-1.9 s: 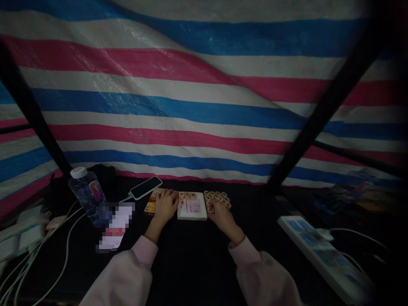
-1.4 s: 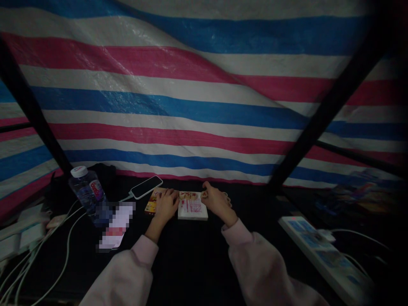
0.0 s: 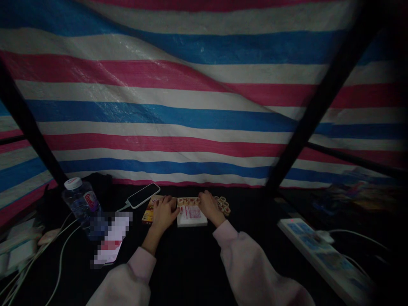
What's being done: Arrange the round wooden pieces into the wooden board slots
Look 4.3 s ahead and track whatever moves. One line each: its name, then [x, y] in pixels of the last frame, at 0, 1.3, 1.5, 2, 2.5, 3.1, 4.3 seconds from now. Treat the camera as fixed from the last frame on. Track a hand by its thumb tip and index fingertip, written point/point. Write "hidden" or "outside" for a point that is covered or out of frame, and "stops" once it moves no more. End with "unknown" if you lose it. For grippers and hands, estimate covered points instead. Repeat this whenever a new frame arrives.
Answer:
round wooden chess piece: hidden [230, 210] [218, 200] [181, 207] stops
right hand: [203, 200]/[200, 199] [227, 210]/[227, 203] [215, 205]/[215, 194] [182, 209]/[180, 201] [183, 207]/[182, 201] [205, 205]/[200, 198] [222, 212]/[222, 209]

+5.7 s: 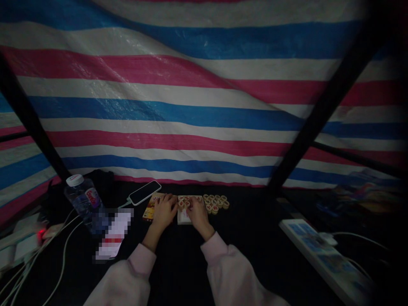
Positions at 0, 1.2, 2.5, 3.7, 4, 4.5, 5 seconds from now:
round wooden chess piece: [215, 210] [216, 209] [193, 206] stops
right hand: [190, 207]/[188, 201] [217, 210]/[215, 207] [195, 208]/[195, 204] [198, 207]/[197, 202] [209, 204]/[206, 199] [205, 207]/[206, 205] [211, 210]/[208, 199]

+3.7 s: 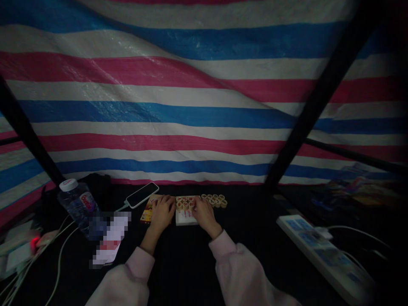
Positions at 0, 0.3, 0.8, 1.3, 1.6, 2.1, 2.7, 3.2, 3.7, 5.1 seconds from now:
round wooden chess piece: hidden hidden [205, 202] [205, 202] [198, 199] [195, 204] [196, 204] [196, 204] [196, 204] hidden
right hand: [196, 207]/[195, 202] [207, 204]/[204, 199] [203, 207]/[204, 205] [209, 209]/[206, 199] [203, 203]/[198, 197] [196, 204]/[195, 200] [201, 203]/[198, 198] [201, 205]/[198, 199] unknown

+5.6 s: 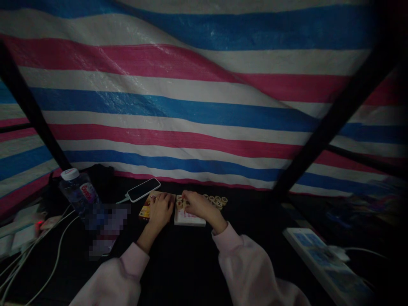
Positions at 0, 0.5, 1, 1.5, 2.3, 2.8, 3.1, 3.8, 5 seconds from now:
round wooden chess piece: [185, 203] [179, 208] stops
round wooden chess piece: hidden hidden hidden hidden hidden hidden hidden [218, 205] [194, 203]
left hand: [173, 199]/[173, 197] [171, 200]/[172, 197] [152, 196]/[140, 187] [148, 200]/[135, 192] [171, 202]/[169, 193] stops
right hand: [188, 206]/[182, 199] [182, 210]/[174, 203] [182, 211]/[174, 205] [180, 213]/[173, 205] [185, 212]/[179, 202] [182, 210]/[183, 209] [182, 210]/[183, 209] [220, 207]/[217, 200] [197, 210]/[195, 207]

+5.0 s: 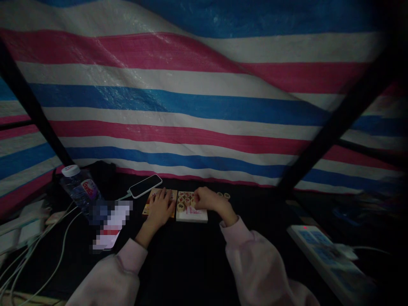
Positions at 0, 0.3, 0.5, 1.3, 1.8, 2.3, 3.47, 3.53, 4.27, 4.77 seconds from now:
round wooden chess piece: [196, 200] [187, 206] stops
round wooden chess piece: hidden hidden hidden hidden [215, 202] [215, 202] [202, 198] [197, 199] hidden hidden
right hand: [199, 207]/[197, 204] [190, 210]/[188, 205] [193, 209]/[189, 204] [190, 209]/[188, 202] [190, 209]/[187, 204] [217, 202]/[213, 195] [205, 206]/[201, 202] [200, 209]/[197, 204] unknown

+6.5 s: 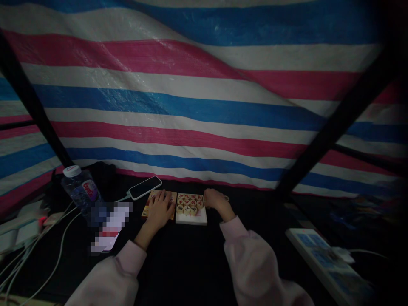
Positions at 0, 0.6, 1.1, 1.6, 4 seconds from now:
round wooden chess piece: [207, 203] [208, 204] [208, 203] [208, 203] [198, 210]
right hand: [205, 203]/[205, 199] [208, 208]/[206, 204] [209, 207]/[207, 202] [210, 208]/[207, 200] [201, 219]/[199, 203]

